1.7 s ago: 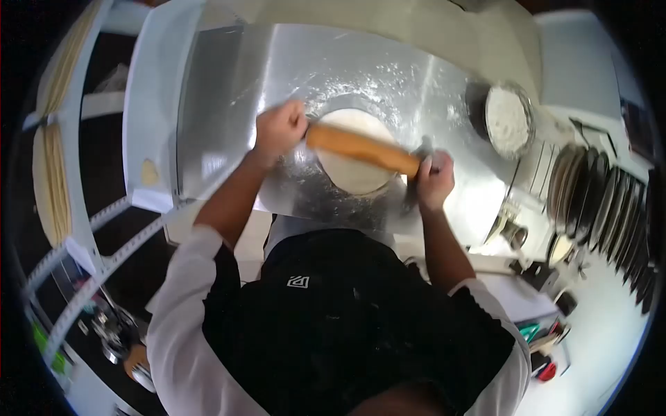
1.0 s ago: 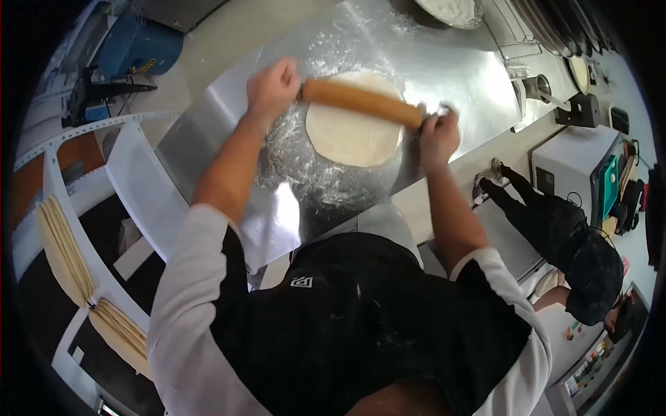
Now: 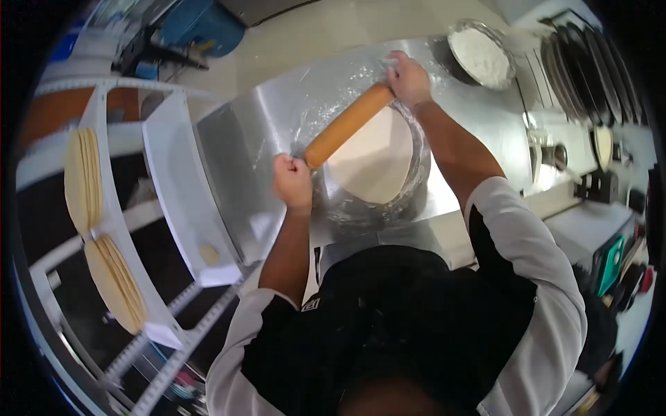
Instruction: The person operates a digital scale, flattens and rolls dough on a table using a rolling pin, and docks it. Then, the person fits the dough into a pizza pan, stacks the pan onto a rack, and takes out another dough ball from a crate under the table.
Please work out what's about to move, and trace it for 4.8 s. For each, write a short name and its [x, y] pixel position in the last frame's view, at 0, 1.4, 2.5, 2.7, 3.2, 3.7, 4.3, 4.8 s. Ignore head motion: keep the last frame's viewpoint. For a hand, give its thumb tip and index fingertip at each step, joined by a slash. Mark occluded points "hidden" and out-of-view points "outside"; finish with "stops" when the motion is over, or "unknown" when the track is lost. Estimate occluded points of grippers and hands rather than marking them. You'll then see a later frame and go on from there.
wooden rolling pin: [349, 125] [373, 178] [370, 175] [342, 130] [352, 137] [366, 131] [397, 122] [386, 130]
left hand: [297, 164]/[294, 161] [310, 157]/[310, 153] [304, 179]/[303, 174] [296, 172]/[289, 167] [313, 183]/[309, 184] [306, 153]/[302, 152] [341, 85]/[344, 79] [325, 106]/[326, 100]
right hand: [394, 73]/[394, 61] [438, 175]/[441, 163] [427, 147]/[431, 138] [388, 83]/[385, 69] [386, 82]/[380, 70] [420, 100]/[418, 86] [453, 158]/[458, 150] [448, 150]/[454, 142]

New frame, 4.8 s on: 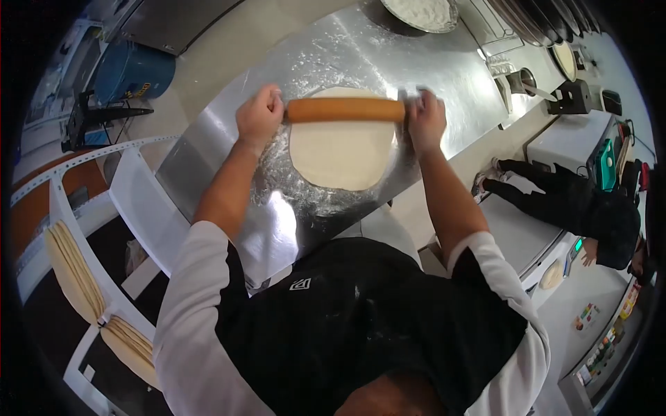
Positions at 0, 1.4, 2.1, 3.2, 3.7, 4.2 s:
wooden rolling pin: [346, 109] [368, 145] [352, 144] [342, 151] [386, 156] [372, 171]
left hand: [275, 107]/[275, 100] [336, 201]/[330, 202] [281, 130]/[283, 122] [272, 147]/[273, 143] [337, 195]/[334, 195] [310, 195]/[309, 198]
right hand: [415, 109]/[419, 99] [364, 73]/[352, 67] [420, 132]/[422, 122] [408, 131]/[413, 122] [403, 85]/[397, 74] [409, 115]/[405, 105]

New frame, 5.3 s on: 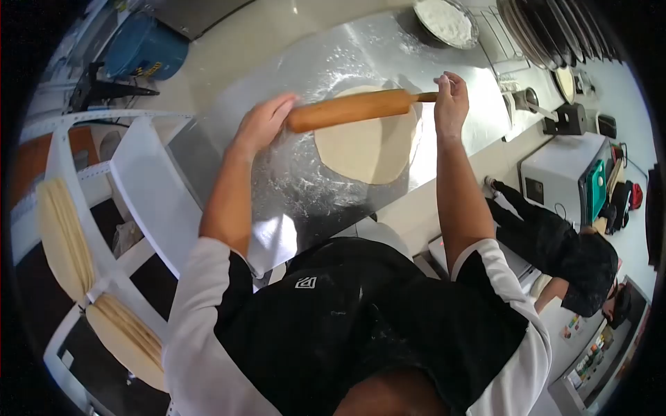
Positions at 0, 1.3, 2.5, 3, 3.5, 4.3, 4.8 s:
wooden rolling pin: [351, 109] [207, 214] stops
flat round of pizza dough: [366, 135] [361, 177] [319, 193] [351, 147] [363, 125] stops
left hand: [285, 106]/[290, 100] [357, 156]/[357, 145] [305, 157]/[304, 135] [298, 166]/[308, 151] [384, 115]/[362, 104] [350, 104]/[341, 87] [357, 110]/[349, 86]
right hand: [438, 82]/[438, 78] [406, 190]/[393, 184] [344, 181]/[323, 163] [318, 178]/[307, 163] [435, 86]/[423, 77] [437, 109]/[427, 104] [407, 119]/[398, 108]

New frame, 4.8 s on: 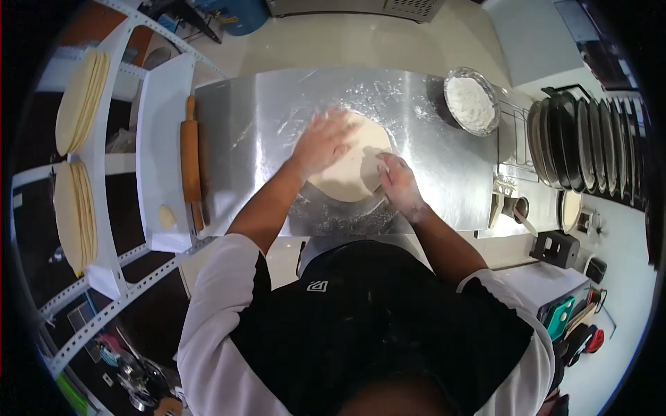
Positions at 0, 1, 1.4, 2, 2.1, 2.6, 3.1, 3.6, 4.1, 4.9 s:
flat round of pizza dough: [349, 156] [344, 157] [332, 159] [331, 158] [331, 158] [336, 156] [335, 158] [337, 160] stops
left hand: [345, 142]/[349, 119] [285, 163]/[282, 152] [264, 165]/[265, 155] [272, 166]/[274, 154] [284, 164]/[285, 151] [301, 168]/[296, 144] [289, 162]/[283, 141] [284, 158]/[278, 139] [272, 175]/[264, 160] [297, 164]/[283, 141]
right hand: [381, 169]/[379, 157] [407, 126]/[405, 116] [382, 156]/[376, 148] [449, 112]/[441, 102] [400, 130]/[393, 117] [308, 176]/[317, 149] [300, 160]/[306, 133] [321, 148]/[330, 122] [312, 192]/[301, 166] [345, 156]/[338, 139]

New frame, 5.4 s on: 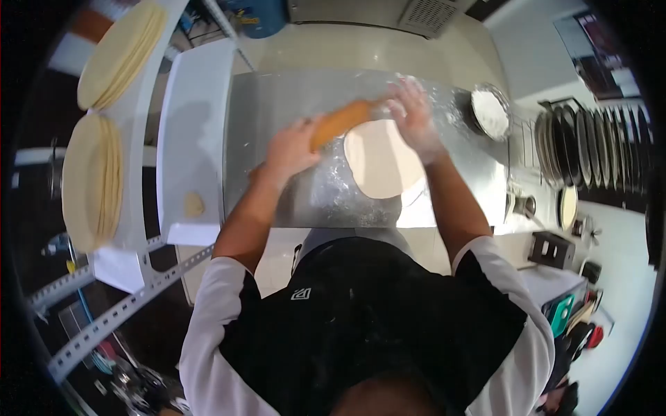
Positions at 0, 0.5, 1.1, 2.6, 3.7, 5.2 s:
wooden rolling pin: [325, 129] [392, 138] [397, 127] [396, 180] [409, 183] [234, 144]
left hand: [311, 147]/[311, 117] [344, 111]/[347, 102] [348, 103]/[352, 94] [340, 182]/[339, 175] [364, 210]/[358, 203] [367, 162]/[371, 155]
right hand: [391, 110]/[391, 99] [439, 145]/[444, 144] [445, 140]/[452, 133] [438, 150]/[441, 144] [433, 135]/[430, 126] [416, 148]/[422, 139]

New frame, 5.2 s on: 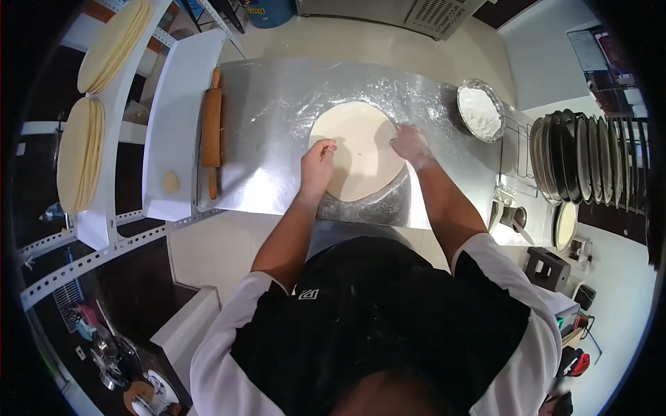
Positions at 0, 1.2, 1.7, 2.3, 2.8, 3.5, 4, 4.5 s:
flat round of pizza dough: [357, 151] [349, 157] [398, 157] [408, 148] [343, 152] [342, 149] [336, 152] [342, 150]
left hand: [329, 152]/[334, 145] [328, 143]/[327, 133] [373, 144]/[377, 132] [369, 138]/[376, 122] [280, 174]/[285, 162] [336, 159]/[340, 138] [345, 175]/[344, 158] [324, 154]/[327, 146]
right hand: [392, 142]/[400, 134] [349, 140]/[348, 140] [393, 151]/[390, 141] [392, 127]/[386, 112] [364, 155]/[362, 138] [382, 149]/[382, 149] [361, 153]/[358, 145] [335, 152]/[335, 146]

